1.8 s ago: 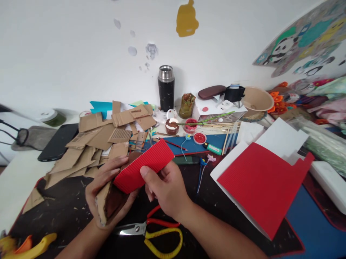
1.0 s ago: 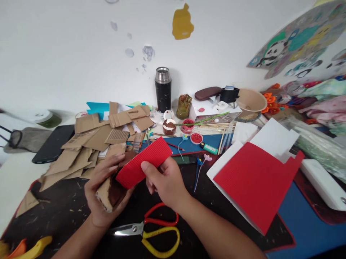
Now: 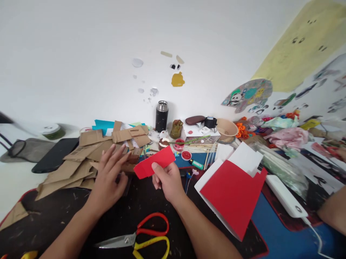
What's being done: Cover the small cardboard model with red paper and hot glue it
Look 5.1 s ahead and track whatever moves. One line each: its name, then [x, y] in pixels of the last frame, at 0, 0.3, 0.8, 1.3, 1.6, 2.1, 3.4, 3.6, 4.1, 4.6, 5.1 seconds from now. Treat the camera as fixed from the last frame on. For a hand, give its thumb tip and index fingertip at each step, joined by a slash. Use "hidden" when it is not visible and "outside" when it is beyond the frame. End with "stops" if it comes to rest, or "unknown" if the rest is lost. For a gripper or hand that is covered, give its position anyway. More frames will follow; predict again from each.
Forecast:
small red corrugated paper piece: [155, 162] [144, 171] [101, 152] [97, 152] [87, 150] [86, 151] [102, 156] stops
small brown cardboard boat model: [130, 160] [111, 160] stops
scissors with red and yellow handles: [138, 240] [138, 240] [138, 238] [144, 242] [150, 215] [131, 196] stops
left hand: [125, 171]/[132, 153] [139, 187]/[139, 184] [106, 158]/[108, 162] [100, 157]/[105, 161] [92, 155]/[97, 159] [91, 157]/[94, 157] [107, 163]/[106, 163] [107, 163]/[107, 163] [110, 162]/[107, 164] stops
right hand: [152, 161]/[158, 175] [133, 177]/[144, 182] outside/[141, 230] outside/[146, 240] [156, 233]/[143, 218] [125, 213]/[120, 196] [111, 196]/[118, 198] [110, 196]/[118, 198] [105, 196]/[119, 200] [107, 194]/[122, 199] [108, 193]/[121, 200]

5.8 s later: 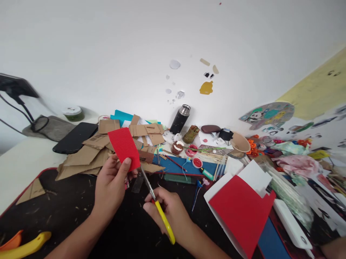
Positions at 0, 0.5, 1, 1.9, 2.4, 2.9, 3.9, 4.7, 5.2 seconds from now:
small red corrugated paper piece: [124, 148] [149, 159] [170, 174] [177, 167] [171, 168] [161, 174] [160, 177] [158, 178] [157, 180]
small brown cardboard boat model: [145, 157] [145, 157] [145, 157] [138, 157] [136, 185] [138, 188] [134, 190] [134, 195] [133, 195]
scissors with red and yellow handles: [156, 201] [156, 229] stops
left hand: [131, 156]/[128, 157] [148, 169]/[141, 182] [143, 167]/[141, 174] [128, 150]/[124, 149] [143, 158]/[135, 156] [142, 157]/[136, 158] [141, 159]/[134, 158] stops
right hand: [139, 204]/[145, 206] [157, 210]/[155, 198] [167, 175]/[166, 183] [177, 167]/[173, 179] [172, 170]/[169, 182] [157, 176]/[159, 190] [153, 183]/[154, 193] [150, 186]/[153, 194] [149, 188]/[147, 192]

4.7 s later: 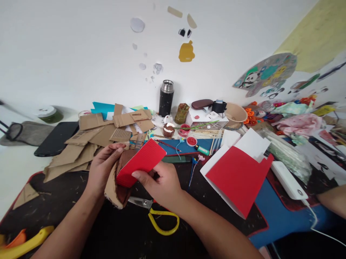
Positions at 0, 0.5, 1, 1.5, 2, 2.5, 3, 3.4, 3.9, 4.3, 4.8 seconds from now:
small red corrugated paper piece: [142, 163] [141, 164] [142, 166] [142, 166] [145, 164] [144, 160] [140, 154] [142, 151] stops
small brown cardboard boat model: [119, 183] [119, 183] [119, 181] [119, 181] [126, 182] [126, 182] [132, 179] [137, 177] stops
right hand: [129, 172]/[141, 178] [129, 174]/[135, 178] [128, 179]/[130, 173] [126, 179]/[131, 175] [134, 171]/[140, 174] [129, 171]/[143, 160] [130, 164]/[142, 156] [134, 158]/[144, 153] [137, 154]/[143, 152] [141, 151]/[144, 152] [142, 151]/[144, 154]

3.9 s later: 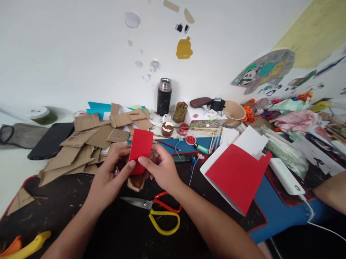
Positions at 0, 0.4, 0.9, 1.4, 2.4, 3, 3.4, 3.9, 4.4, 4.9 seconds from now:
small red corrugated paper piece: [141, 151] [139, 151] [138, 151] [140, 153] [148, 147] [151, 150] [150, 151] [148, 155] [154, 154] [155, 162]
small brown cardboard boat model: [137, 179] [137, 179] [137, 179] [132, 183] [141, 178] [141, 178] [141, 178] [141, 178] [141, 178] [143, 158]
left hand: [134, 160]/[137, 154] [134, 158]/[135, 153] [128, 157]/[132, 154] [137, 162]/[136, 156] [135, 155]/[134, 154] [141, 159]/[140, 152] [139, 159]/[138, 157] [137, 158]/[133, 165] [136, 157]/[136, 150] [143, 165]/[148, 137]
right hand: [135, 155]/[142, 152] [140, 153]/[142, 153] [140, 153]/[143, 155] [141, 153]/[143, 159] [149, 151]/[153, 160] [150, 152]/[154, 159] [149, 154]/[154, 162] [147, 157]/[149, 163] [154, 154]/[156, 161] [156, 163]/[159, 170]

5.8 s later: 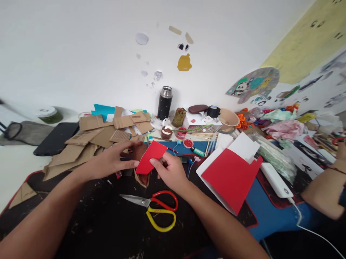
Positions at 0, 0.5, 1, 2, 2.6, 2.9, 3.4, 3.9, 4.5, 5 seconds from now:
small red corrugated paper piece: [151, 158] [150, 158] [150, 159] [153, 159] [153, 159] [154, 157] [158, 148] [150, 152] [148, 153] [146, 155]
small brown cardboard boat model: [142, 167] [144, 167] [145, 165] [147, 160] [148, 158] [148, 158] [144, 170] stops
left hand: [142, 162]/[146, 143] [143, 160]/[147, 143] [144, 160]/[148, 143] [144, 161]/[146, 142] [145, 161]/[147, 143] [144, 161]/[147, 142] [144, 164]/[143, 144] [150, 156]/[143, 162] [152, 161]/[143, 162] [152, 160]/[142, 169]
right hand: [150, 159]/[156, 166] [149, 157]/[157, 166] [148, 159]/[159, 165] [151, 160]/[159, 165] [151, 159]/[157, 162] [154, 158]/[156, 161] [157, 151]/[160, 157] [148, 156]/[154, 165] stops

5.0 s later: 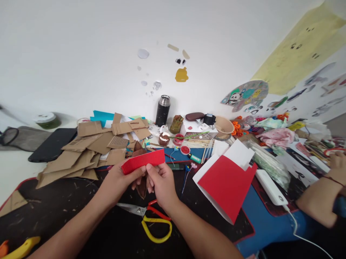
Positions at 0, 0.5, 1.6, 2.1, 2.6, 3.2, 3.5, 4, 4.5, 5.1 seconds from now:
small red corrugated paper piece: [143, 161] [135, 156] [103, 142] [112, 127] [126, 127] [136, 138] [139, 141] [141, 142] stops
scissors with red and yellow handles: [146, 214] [146, 214] [141, 222] [151, 178] [150, 169] stops
left hand: [149, 167]/[139, 176] [143, 163]/[133, 168] [115, 147]/[104, 156] [123, 134]/[111, 143] [134, 133]/[122, 144] [143, 143]/[130, 155] [146, 147]/[133, 157] [149, 149]/[135, 159] [148, 149]/[135, 161] [150, 150]/[137, 162]
right hand: [147, 162]/[151, 173] [144, 176]/[143, 179] [151, 249]/[143, 215] [150, 186]/[133, 179] [139, 171]/[133, 170] [136, 169]/[132, 169] [137, 168]/[134, 170] [138, 169]/[136, 173] [136, 168]/[139, 175] [134, 169]/[141, 177]

